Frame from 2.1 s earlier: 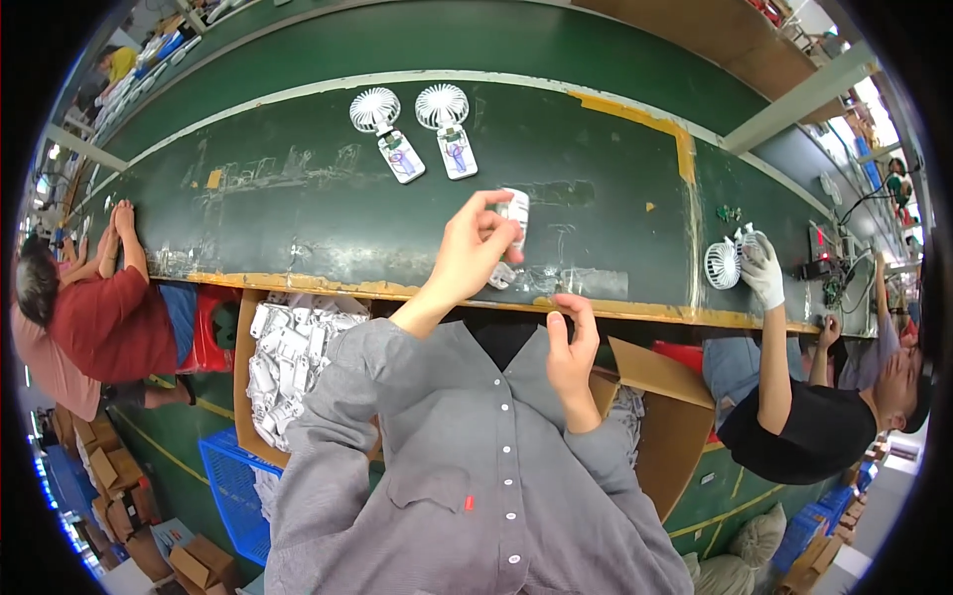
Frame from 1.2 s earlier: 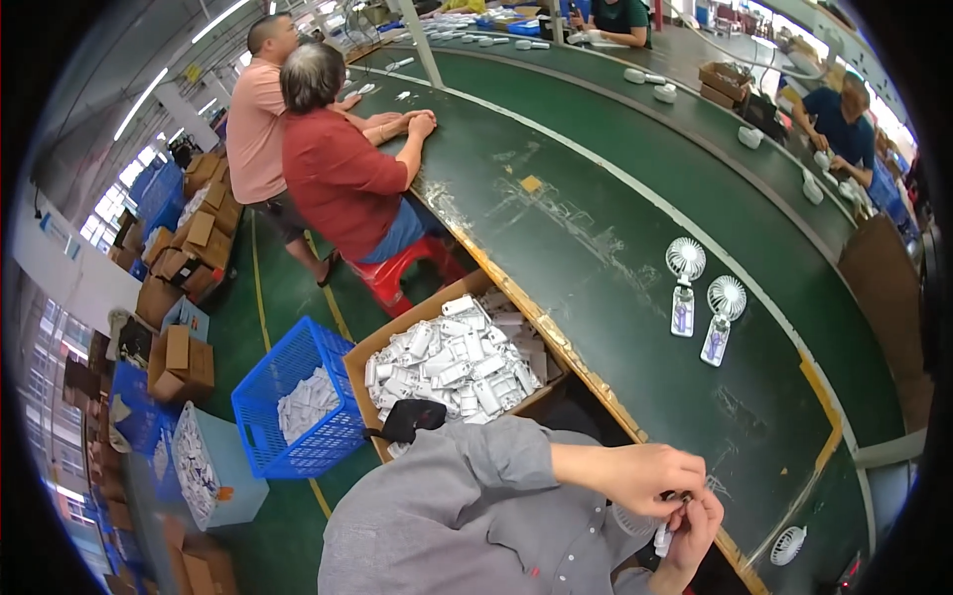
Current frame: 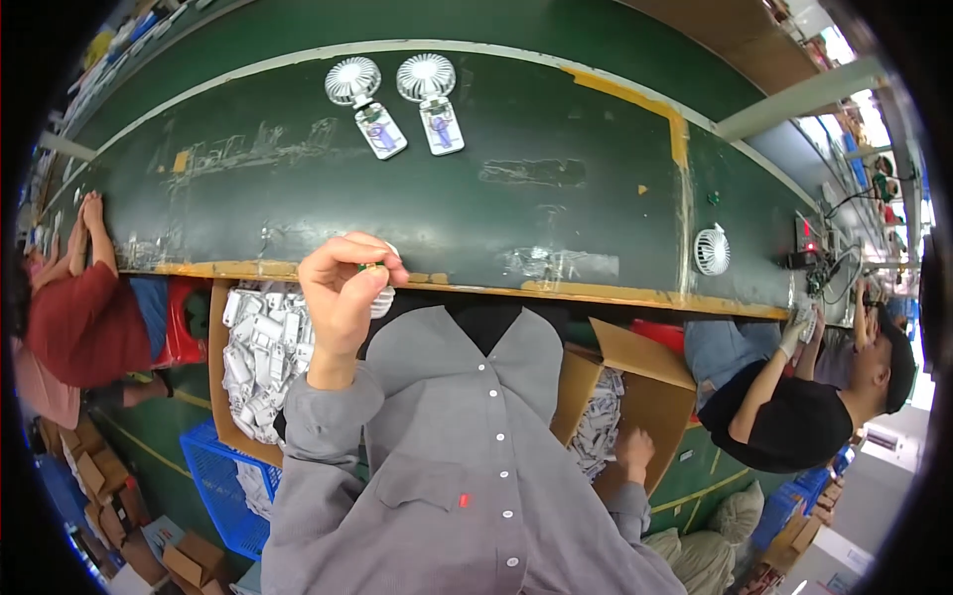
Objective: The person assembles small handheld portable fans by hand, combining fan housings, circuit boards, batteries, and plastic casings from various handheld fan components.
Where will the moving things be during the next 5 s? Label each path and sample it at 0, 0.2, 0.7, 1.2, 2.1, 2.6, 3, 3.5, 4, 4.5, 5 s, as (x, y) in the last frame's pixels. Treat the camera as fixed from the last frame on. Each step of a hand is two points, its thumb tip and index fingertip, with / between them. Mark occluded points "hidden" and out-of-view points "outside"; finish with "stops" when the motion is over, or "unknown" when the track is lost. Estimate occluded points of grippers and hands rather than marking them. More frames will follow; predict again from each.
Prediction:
white fan head with wired circuit board: (380, 302) (464, 304) (332, 254) (358, 193) (319, 197) (339, 188) (282, 207) (253, 254) (567, 290) (660, 289) (720, 239)
white fan head with wired circuit board: (426, 79) (426, 79) (426, 79) (426, 79) (426, 79) (426, 79) (426, 79) (426, 79) (426, 79) (426, 79) (506, 196)
white handle casing with battery: (442, 126) (442, 126) (442, 126) (442, 126) (442, 126) (442, 126) (442, 126) (442, 126) (442, 126) (448, 134) (554, 224)
left hand: (379, 275)/(380, 259) (397, 275)/(399, 257) (324, 293)/(319, 280) (322, 251)/(317, 240) (297, 250)/(292, 240) (309, 250)/(303, 241) (312, 256)/(305, 240) (375, 205)/(379, 190) (564, 225)/(568, 204) (455, 162)/(443, 122) (504, 213)/(526, 168)
right hand: (617, 427)/(629, 420) (576, 354)/(606, 319) (548, 264)/(527, 209) (586, 182)/(630, 134) (625, 188)/(668, 183) (500, 205)/(488, 143) (543, 70)/(542, 39) (524, 127)/(529, 90) (583, 296)/(569, 256) (687, 301)/(667, 273) (701, 255)/(717, 238)

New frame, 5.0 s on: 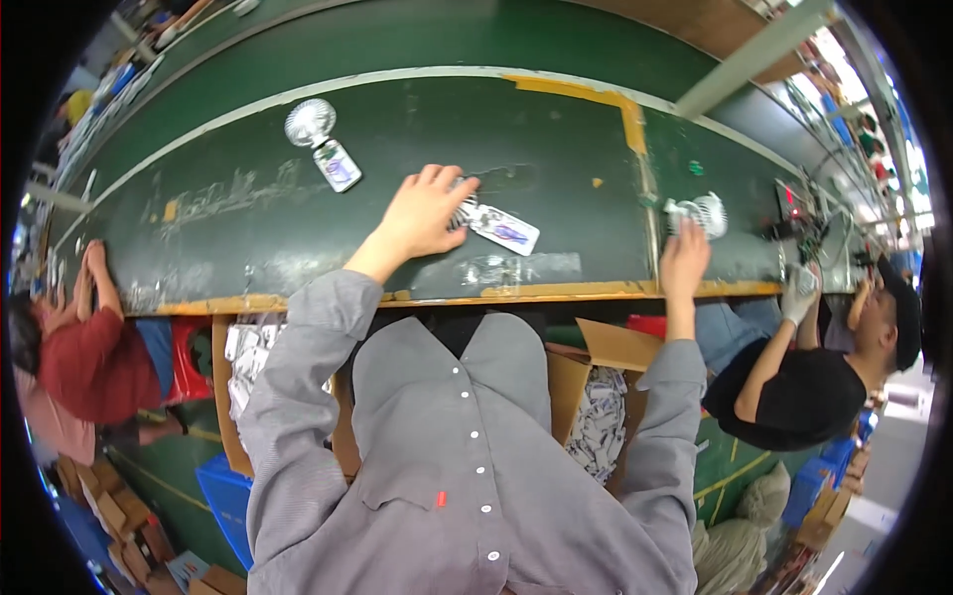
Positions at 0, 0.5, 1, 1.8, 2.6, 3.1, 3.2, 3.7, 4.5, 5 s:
white fan head with wired circuit board: (459, 210) (461, 244) (460, 298) hidden (468, 366) (411, 252) (419, 260) (544, 307) (629, 256) (670, 222)
white handle casing with battery: (506, 229) (531, 262) (546, 329) (521, 382) (551, 437) (604, 386) (610, 381) hidden hidden hidden
white fan head with wired circuit board: (310, 122) (310, 122) (310, 122) (310, 122) (310, 122) (310, 122) (310, 122) (310, 122) (413, 214) (471, 239)
white handle casing with battery: (338, 167) (338, 167) (338, 167) (338, 167) (338, 167) (338, 167) (338, 167) (338, 167) (480, 235) (497, 257)
left hand: (458, 226)/(473, 181) (476, 258)/(471, 215) (470, 317)/(476, 263) (491, 348)/(478, 340) (519, 402)/(520, 391) (348, 274)/(350, 254) (352, 266)/(353, 245) (451, 201)/(419, 135) (421, 236)/(422, 189) (473, 254)/(469, 207)
right hand: (670, 238)/(684, 218) (508, 272)/(523, 247) (571, 319)/(543, 310) (508, 321)/(505, 348) (537, 399)/(543, 414) (613, 403)/(618, 402) (603, 396)/(616, 385) (580, 313)/(561, 277) (632, 274)/(637, 247) (571, 240)/(589, 200)

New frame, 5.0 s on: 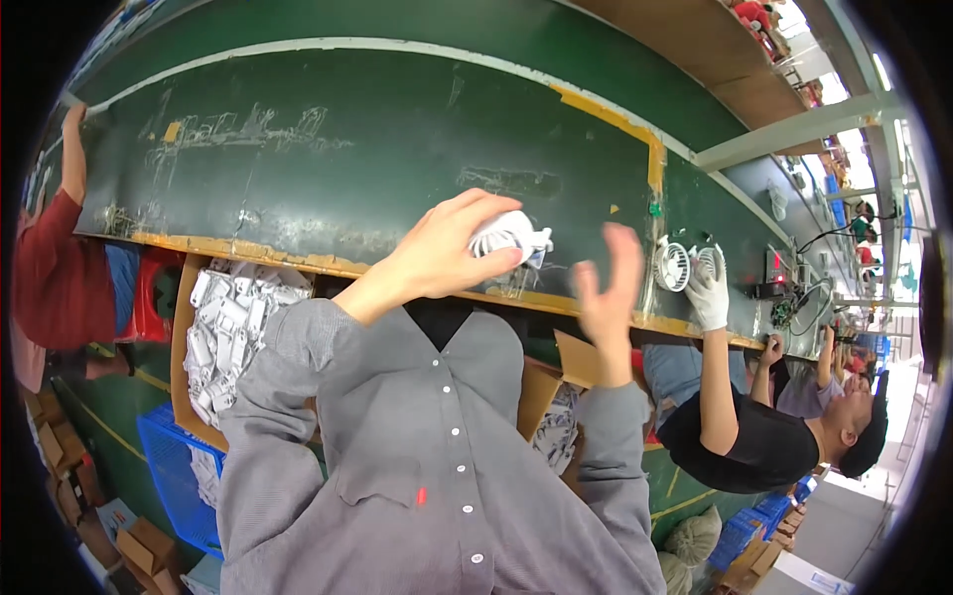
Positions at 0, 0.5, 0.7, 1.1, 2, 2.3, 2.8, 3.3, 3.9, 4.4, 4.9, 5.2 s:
white fan head with wired circuit board: (503, 238) (477, 254) (545, 299) hidden hidden hidden (508, 367) (618, 282) (678, 262) (715, 276) stops
white handle casing with battery: (529, 262) (527, 361) (517, 387) (517, 421) hidden hidden hidden hidden hidden hidden hidden hidden
white fan head with wired circuit board: hidden hidden hidden hidden hidden (267, 61) (267, 61) (258, 99) (300, 98) (499, 241) (356, 282) (359, 300)
white handle casing with battery: hidden hidden hidden hidden hidden (235, 111) (235, 111) (210, 117) (239, 111) (498, 323) (494, 365) (400, 426)
left hand: (509, 254)/(513, 207) (482, 281)/(513, 221) (502, 339)/(542, 316) (497, 356)/(518, 351) (533, 373)/(568, 369) (525, 371)/(564, 368) (504, 279)/(520, 261) (259, 108)/(229, 79) (301, 117)/(272, 87) (522, 239)/(520, 172) (410, 236)/(458, 216) (408, 250)/(476, 233)
right hand: (590, 264)/(617, 231) (552, 302)/(530, 310) (517, 327)/(503, 336) (506, 360)/(497, 382) (548, 370)/(540, 334) (509, 373)/(493, 340) (513, 366)/(510, 324) (601, 285)/(659, 273) (671, 261)/(703, 268) (519, 265)/(564, 213) (528, 311)/(527, 272) (515, 339)/(489, 309)

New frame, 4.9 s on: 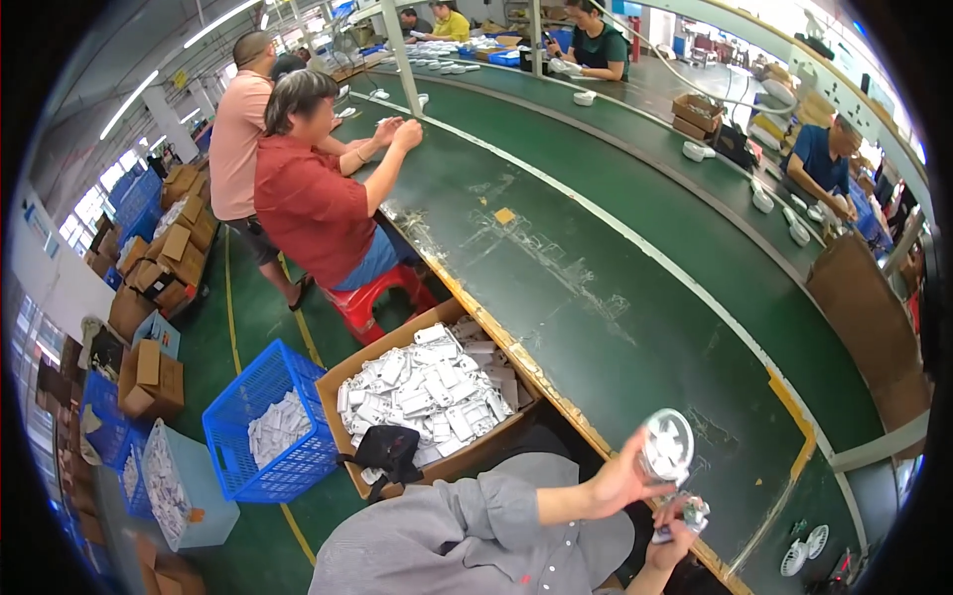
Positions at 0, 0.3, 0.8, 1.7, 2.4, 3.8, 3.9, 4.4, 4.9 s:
white fan head with wired circuit board: (666, 445) (662, 454) (687, 493) (685, 494) (703, 520) hidden hidden (589, 527) (624, 503)
white handle casing with battery: (681, 521) (643, 520) (669, 543) hidden hidden (613, 548) (610, 553) (611, 577) outside
left hand: (643, 432)/(673, 436) (635, 439)/(677, 453) (642, 536)/(659, 507) (652, 557)/(670, 550) (639, 540)/(648, 534) (627, 532)/(642, 524) (630, 530)/(640, 524) (639, 504)/(643, 504) (668, 489)/(677, 486)
right hand: (671, 520)/(685, 495) (661, 529)/(652, 505) (675, 540)/(675, 526) (631, 528)/(639, 498) (604, 520)/(630, 492) (642, 523)/(630, 533) (645, 525)/(633, 536) (664, 561)/(645, 573) outside

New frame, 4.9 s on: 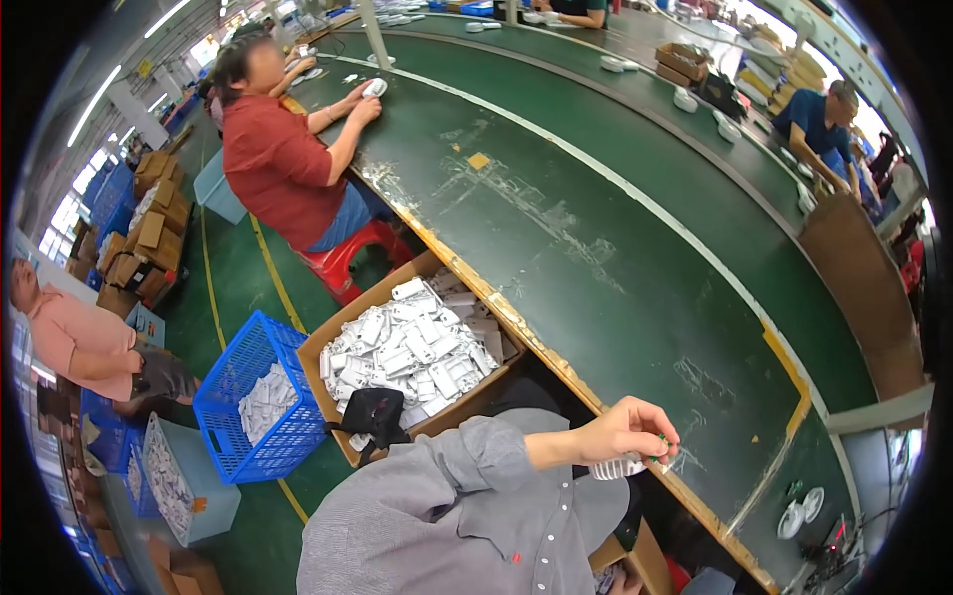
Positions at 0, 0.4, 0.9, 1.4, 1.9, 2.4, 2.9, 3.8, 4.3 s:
white fan head with wired circuit board: (616, 467) (655, 506) (687, 465) (750, 490) (807, 513) (807, 513) (807, 513) hidden hidden
white fan head with wired circuit board: (375, 88) (375, 88) (375, 88) (375, 88) (375, 88) (603, 266) (630, 431) (582, 408) (598, 434)
white handle casing with battery: hidden hidden hidden (643, 257) (643, 257) (680, 289) (721, 474) (644, 504) (678, 507)
left hand: (661, 447)/(671, 444) (686, 452)/(696, 446) (664, 385)/(667, 380) (619, 313)/(624, 293) (597, 274)/(598, 231) (646, 301)/(643, 256) (683, 420)/(704, 418) (634, 375)/(670, 386) (639, 420)/(655, 399)
right hand: (625, 562)/(641, 557) (633, 524)/(674, 480) (695, 480)/(699, 456) (740, 499)/(759, 489) (749, 483)/(772, 475) (671, 445)/(699, 433) (643, 453)/(665, 443) (620, 480)/(601, 473) (679, 504)/(662, 514)

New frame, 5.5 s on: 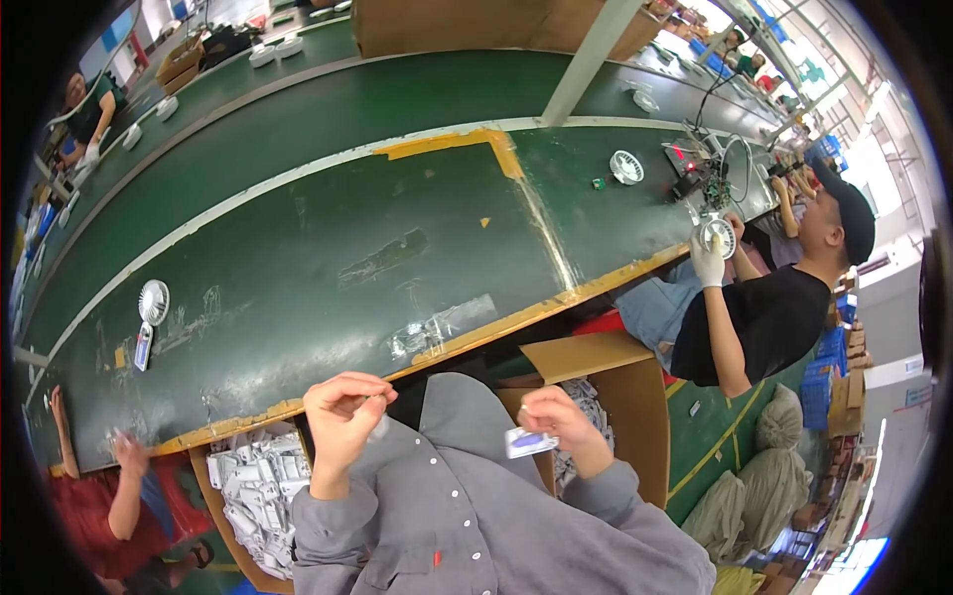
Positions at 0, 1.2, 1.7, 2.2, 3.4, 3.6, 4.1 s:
white fan head with wired circuit board: (377, 425) (470, 392) (437, 429) (542, 225) (576, 183) stops
white fan head with wired circuit board: (153, 302) (153, 302) (153, 302) (153, 302) (331, 324) (308, 327) hidden
white handle casing with battery: (143, 348) (143, 348) (143, 348) (143, 348) (415, 338) (467, 344) (477, 397)
left hand: (377, 397)/(379, 390) (450, 425)/(461, 413) (443, 418)/(453, 410) (229, 293)/(203, 264) (286, 320)/(340, 278) (272, 339)/(315, 297) (439, 381)/(448, 354)
right hand: (531, 406)/(542, 423) (453, 432)/(446, 408) (431, 430)/(415, 391) (555, 229)/(565, 216) (410, 356)/(411, 322) (500, 344)/(465, 325) (539, 374)/(475, 401)

